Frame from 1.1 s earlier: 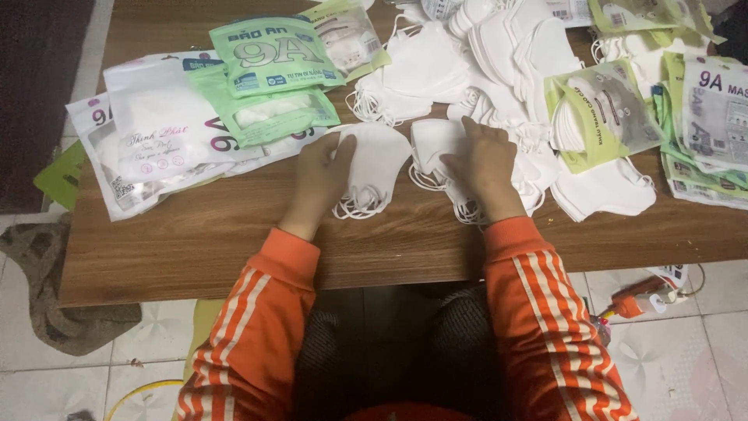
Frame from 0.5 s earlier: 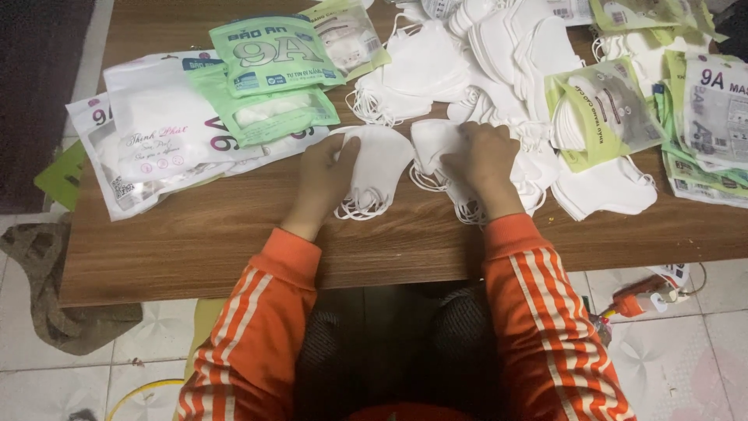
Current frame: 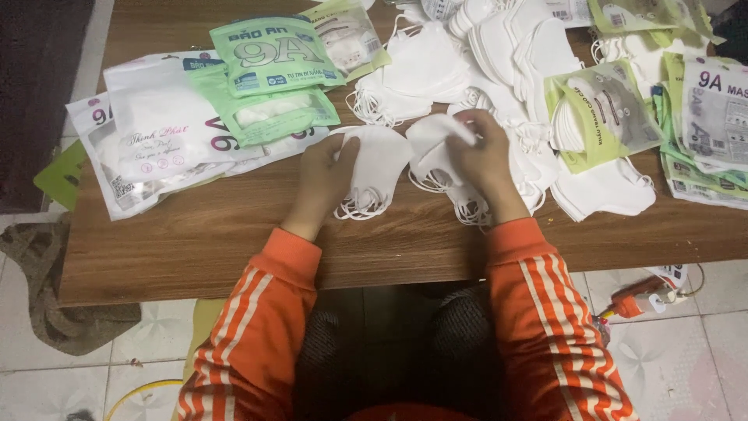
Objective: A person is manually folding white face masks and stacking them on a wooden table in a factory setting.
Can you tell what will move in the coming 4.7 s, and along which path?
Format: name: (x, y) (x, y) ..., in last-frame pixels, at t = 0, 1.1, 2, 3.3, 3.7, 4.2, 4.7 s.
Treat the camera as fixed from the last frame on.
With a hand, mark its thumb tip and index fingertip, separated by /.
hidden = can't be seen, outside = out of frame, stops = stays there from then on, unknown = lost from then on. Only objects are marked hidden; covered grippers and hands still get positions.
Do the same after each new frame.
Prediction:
white face mask: (437, 140) (398, 156) (390, 163) hidden hidden hidden hidden
left hand: (348, 142)/(353, 143) (362, 134)/(363, 136) (368, 134)/(368, 138) (351, 139)/(354, 140) stops
right hand: (451, 139)/(455, 115) (424, 143)/(421, 124) (415, 150)/(412, 128) (447, 165)/(449, 146) (441, 174)/(436, 163) (447, 162)/(467, 121) (467, 131)/(469, 121)

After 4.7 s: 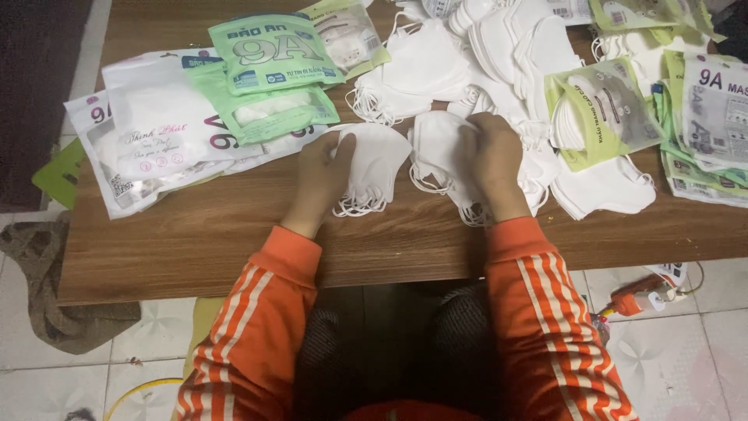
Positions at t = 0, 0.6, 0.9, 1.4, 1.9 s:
right hand: (468, 129)/(469, 118) (469, 163)/(476, 146) (478, 157)/(479, 140) (486, 147)/(479, 137) (479, 162)/(477, 138)

